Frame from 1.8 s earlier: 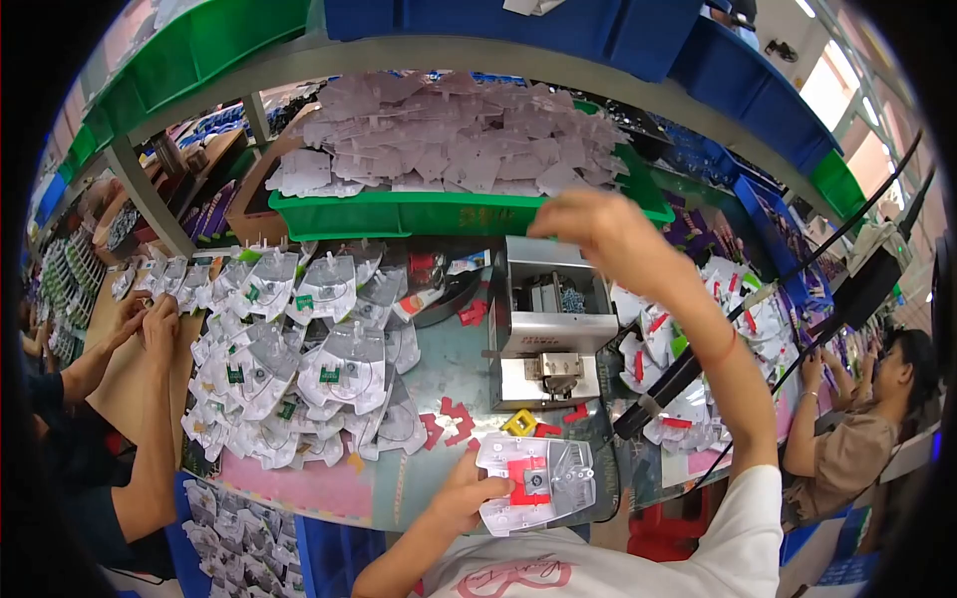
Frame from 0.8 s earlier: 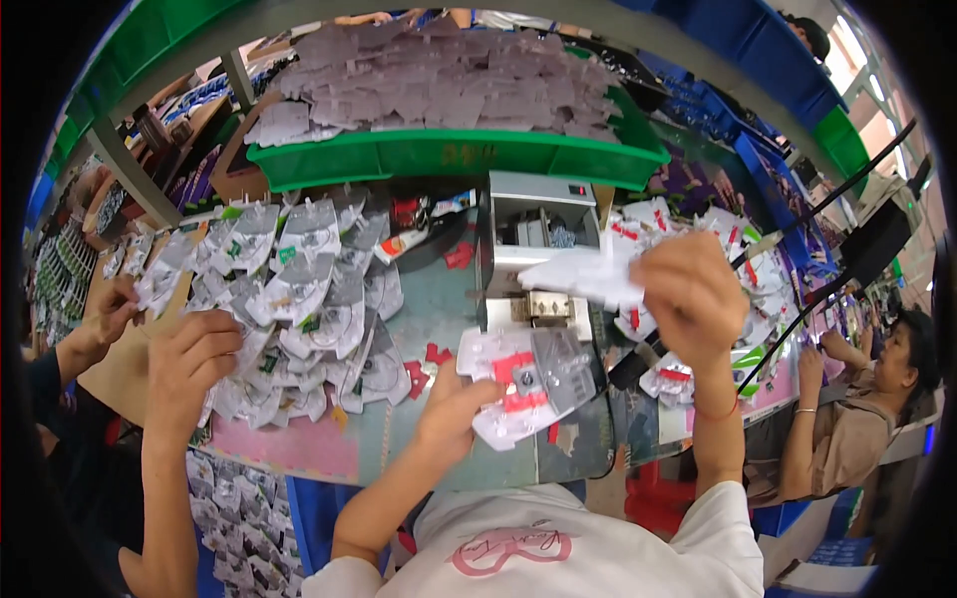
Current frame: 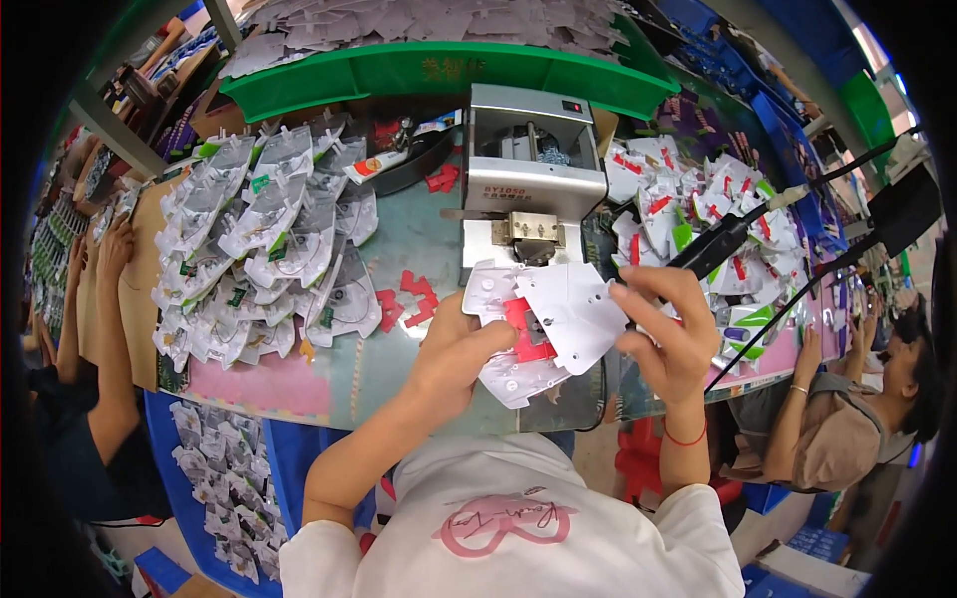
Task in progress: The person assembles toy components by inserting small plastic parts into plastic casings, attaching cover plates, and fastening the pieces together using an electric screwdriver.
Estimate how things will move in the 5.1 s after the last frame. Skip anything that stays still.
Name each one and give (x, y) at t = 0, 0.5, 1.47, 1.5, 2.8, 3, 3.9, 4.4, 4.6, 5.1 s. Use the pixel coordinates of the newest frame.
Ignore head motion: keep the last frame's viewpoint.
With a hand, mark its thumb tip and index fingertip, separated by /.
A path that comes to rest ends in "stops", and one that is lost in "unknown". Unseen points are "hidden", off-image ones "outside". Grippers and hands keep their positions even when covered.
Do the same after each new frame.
white and clear plastic casing with red inserts: (523, 332) (551, 346) (541, 353) (540, 352) (491, 365) (493, 371) (462, 348) (465, 347) (468, 349) (479, 356)
white cover plate: (574, 314) (604, 335) (582, 345) (581, 345) (527, 358) (527, 366) (489, 332) (492, 331) (495, 333) (512, 343)
black electric screwdriver: (706, 251) (706, 251) (706, 251) (706, 251) (706, 251) (682, 265) (666, 190) (636, 216) (602, 242) (542, 264)
left hand: (512, 334)/(527, 297) (535, 355)/(550, 316) (525, 362)/(541, 321) (523, 364)/(539, 322) (512, 372)/(498, 331) (511, 382)/(501, 342) (479, 355)/(469, 323) (483, 350)/(476, 320) (489, 353)/(480, 321) (500, 359)/(494, 323)
right hand: (606, 342)/(615, 296) (628, 336)/(624, 317) (606, 362)/(601, 330) (600, 364)/(595, 328) (695, 326)/(724, 299) (651, 304)/(698, 277) (544, 225)/(561, 203) (545, 282)/(556, 271) (544, 308)/(549, 302) (570, 381)/(557, 304)

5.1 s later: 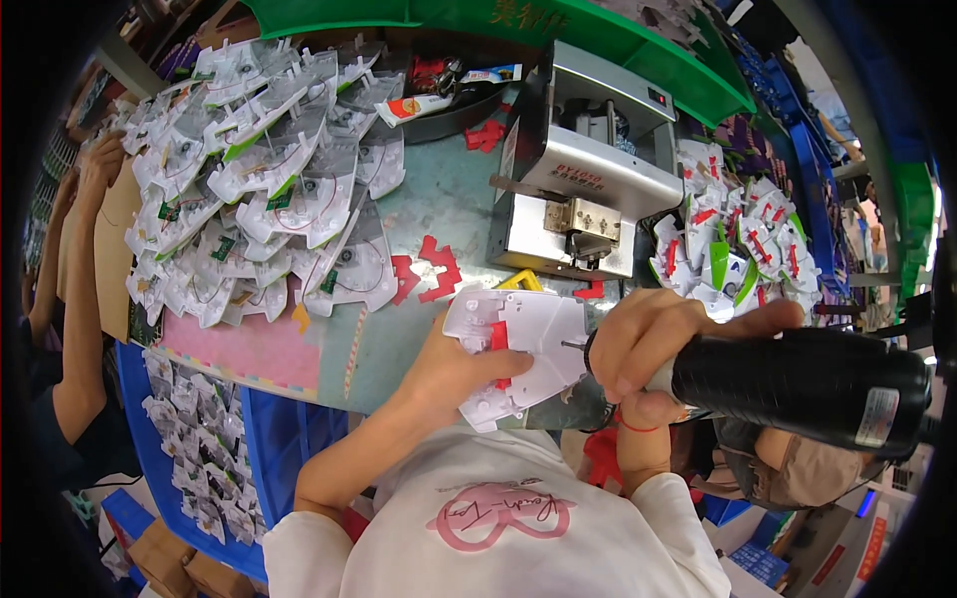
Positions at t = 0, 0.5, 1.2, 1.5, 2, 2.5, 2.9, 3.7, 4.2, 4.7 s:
white and clear plastic casing with red inserts: (505, 353) (514, 353) (535, 365) (538, 363) (511, 340) (510, 333) (517, 343) (511, 357) (560, 384) (610, 452)
white cover plate: (544, 344) (545, 346) (566, 368) (565, 362) (542, 328) (542, 321) (551, 337) (549, 347) (585, 382) (632, 456)
black electric screwdriver: (770, 381) (760, 234) (746, 324) (755, 366) (767, 269) (758, 328) (733, 389) (721, 287) (742, 317) (742, 317)
left hand: (530, 360)/(525, 317) (531, 364)/(532, 324) (550, 385)/(552, 329) (555, 376)/(558, 340) (528, 356)/(526, 310) (530, 339)/(528, 302) (536, 354)/(532, 311) (533, 377)/(535, 307) (556, 402)/(600, 353) (578, 484)/(641, 426)
right hand: (640, 425)/(664, 352) (621, 225)/(630, 229) (628, 367)/(613, 348) (633, 399)/(613, 366) (630, 253)/(648, 239) (626, 395)/(622, 359) (600, 437)/(599, 413) (705, 296)/(684, 285) (667, 375)/(684, 319) (655, 440)/(653, 425)

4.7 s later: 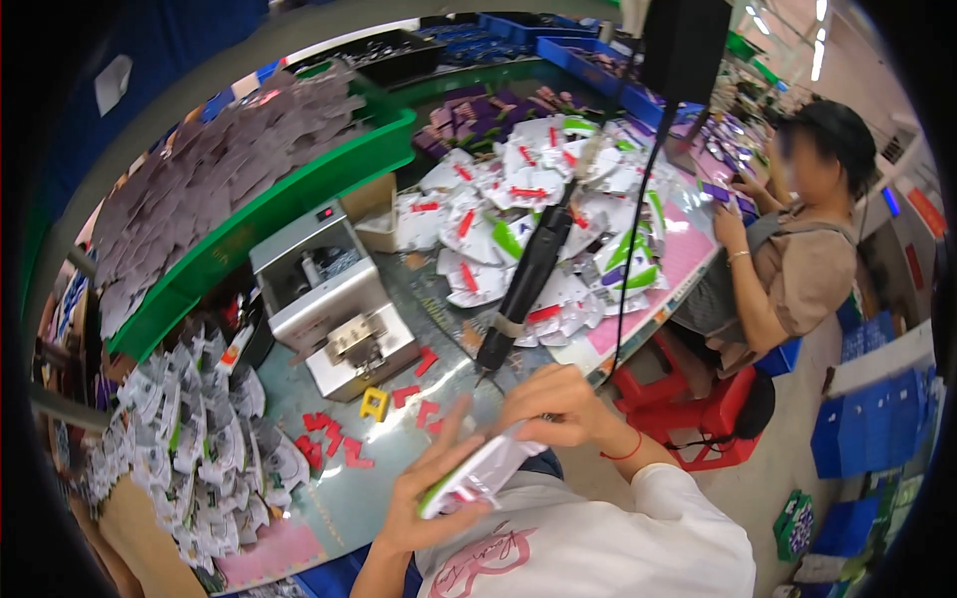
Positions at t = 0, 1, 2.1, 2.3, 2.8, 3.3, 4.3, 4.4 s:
white and clear plastic casing with wire and circuit board: hidden hidden (158, 425) (156, 428) (293, 445) (344, 442) (358, 461) (363, 461)
left hand: (484, 508)/(481, 439) (439, 451)/(439, 418) (332, 477)/(340, 447) (312, 478)/(315, 445) (339, 479)/(318, 441) (387, 483)/(360, 446) (398, 501)/(365, 461) (401, 500)/(370, 460)
right hand: (514, 436)/(507, 426) (692, 174)/(697, 154) (181, 411)/(168, 421) (187, 409)/(174, 411) (361, 442)/(333, 451) (473, 399)/(449, 396) (492, 406)/(476, 391) (495, 407)/(480, 393)

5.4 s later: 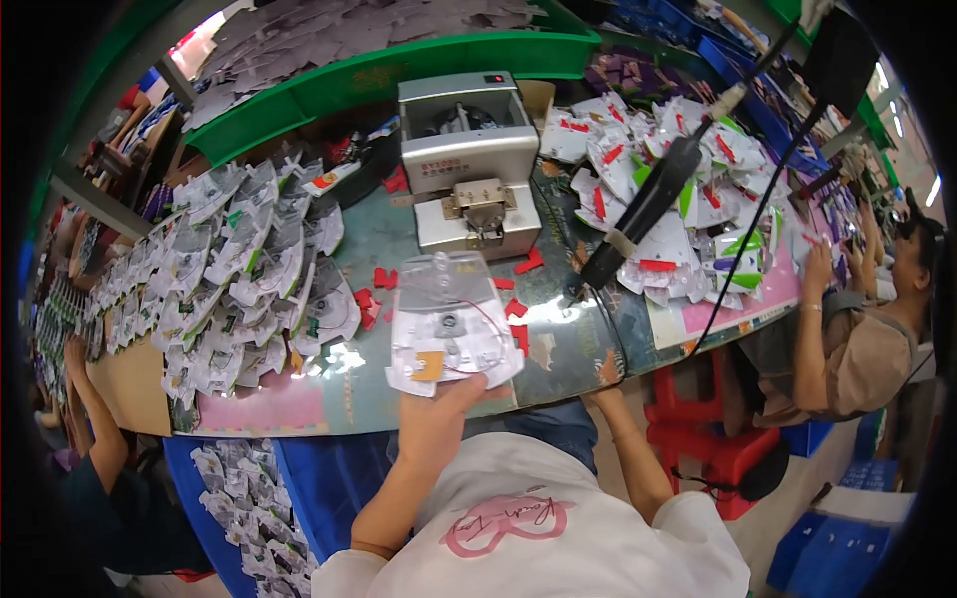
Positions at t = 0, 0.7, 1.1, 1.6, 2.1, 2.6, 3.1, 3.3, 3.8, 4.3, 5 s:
white and clear plastic casing with wire and circuit board: (450, 326) (496, 355) (500, 356) (494, 337) (488, 336) (486, 334) (417, 322) (411, 320) (422, 331) (453, 327) (457, 336)
small red plastic part: (514, 308) (514, 308) (514, 308) (514, 308) (514, 308) (514, 308) (514, 308) (514, 308) (514, 313) (532, 309) (470, 338)
left hand: (479, 383)/(457, 331) (524, 403)/(519, 372) (524, 401)/(517, 370) (522, 386)/(514, 353) (519, 395)/(506, 367) (507, 379)/(503, 358) (437, 357)/(437, 327) (428, 356)/(423, 322) (447, 369)/(427, 347) (474, 361)/(458, 349) (483, 373)/(465, 352)
right hand: (568, 379)/(563, 358) (562, 354)/(542, 331) (540, 353)/(510, 324) (556, 350)/(532, 318) (520, 400)/(497, 381) (516, 432)/(507, 424) (564, 342)/(552, 336) (568, 330)/(546, 328) (547, 324)/(525, 305) (556, 333)/(547, 316) (504, 374)/(485, 347)

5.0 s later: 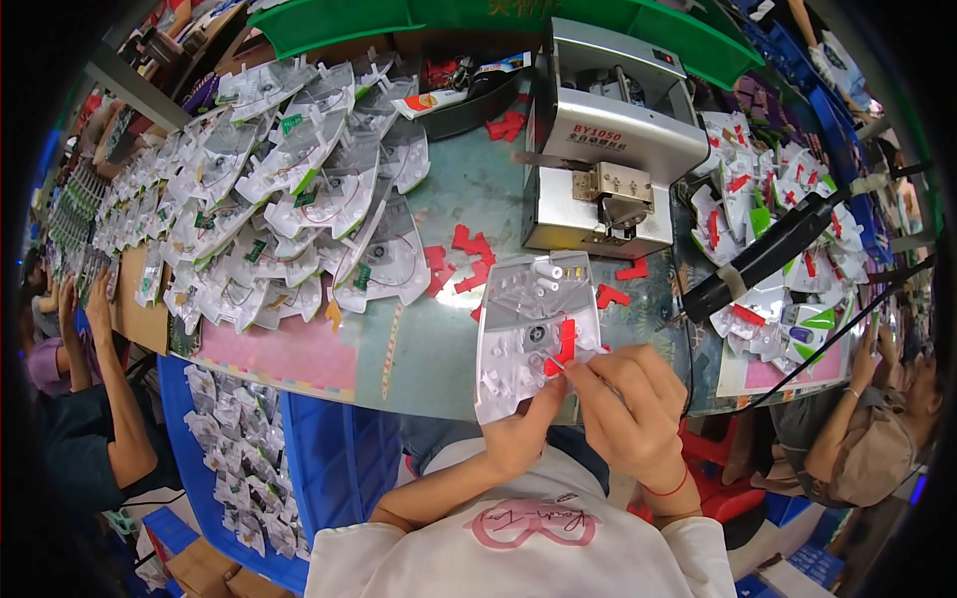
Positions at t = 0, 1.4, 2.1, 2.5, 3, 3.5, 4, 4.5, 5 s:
white and clear plastic casing with wire and circuit board: (537, 335) (529, 438) (537, 424) (562, 440) (567, 426) (582, 391) (574, 377) stops
small red plastic part: (562, 350) (519, 457) (527, 447) (552, 461) (558, 444) (571, 411) (563, 397) (565, 393) (571, 399)
small red plastic part: hidden hidden (540, 396) (547, 430) (550, 415) (571, 365) (565, 356) stops
left hand: (556, 386)/(542, 356) (500, 451)/(516, 418) (517, 431)/(544, 393) (541, 446)/(564, 415) (548, 418)/(567, 394) (553, 395)/(573, 361) (549, 385)/(563, 351) stops
right hand: (587, 400)/(582, 369) (531, 317)/(536, 307) (569, 392)/(561, 383) (564, 418)/(564, 410) (575, 409)/(571, 396) (643, 81)/(620, 52) outside outside outside

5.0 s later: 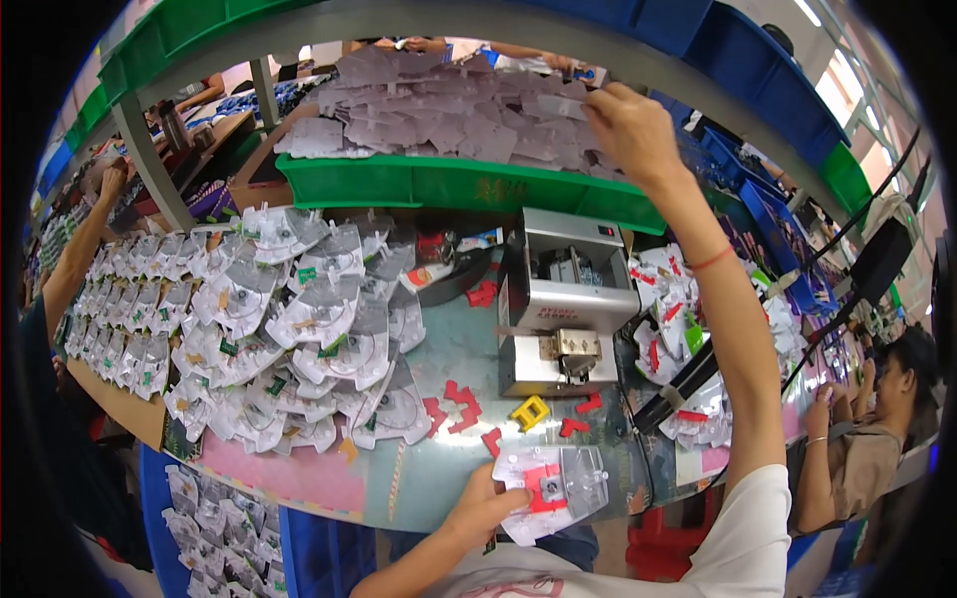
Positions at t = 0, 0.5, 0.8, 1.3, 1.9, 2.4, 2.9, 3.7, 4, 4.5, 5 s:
black electric screwdriver: (682, 384) (682, 384) (682, 384) (682, 384) (682, 384) (682, 384) (682, 384) (682, 384) (687, 362) (685, 347) (665, 307)
white and clear plastic casing with wire and circuit board: (550, 490) (541, 464) (548, 467) (580, 477) (591, 477) (589, 480) (576, 486) (515, 476) (511, 477) (496, 466) (492, 450)
small red plastic part: (546, 504) (548, 476) (557, 479) (585, 491) (594, 494) (588, 498) (577, 497) (512, 495) (510, 498) (501, 488) (501, 471)
small red plastic part: (540, 474) (535, 446) (543, 453) (573, 460) (587, 459) (583, 463) (570, 473) (504, 467) (499, 470) (486, 461) (484, 448)
white cover plate: (568, 108) (594, 429) (591, 450) (616, 464) (632, 467) (622, 471) (607, 475) (546, 469) (540, 469) (524, 452) (518, 434)
left hand: (530, 495)/(534, 469) (530, 473)/(534, 439) (542, 474)/(546, 443) (571, 480)/(576, 447) (584, 479)/(592, 461) (582, 481)/(588, 463) (569, 493)/(576, 457) (533, 482)/(517, 447) (528, 484)/(520, 452) (515, 471)/(500, 440) (511, 456)/(497, 429)
right hand: (591, 111)/(593, 106) (635, 434)/(625, 396) (628, 455)/(615, 422) (645, 458)/(634, 441) (653, 467)/(649, 456) (646, 478)/(641, 463) (603, 524)/(598, 452) (674, 428)/(692, 398) (654, 392)/(688, 358) (626, 380)/(623, 363) (575, 340)/(583, 324)

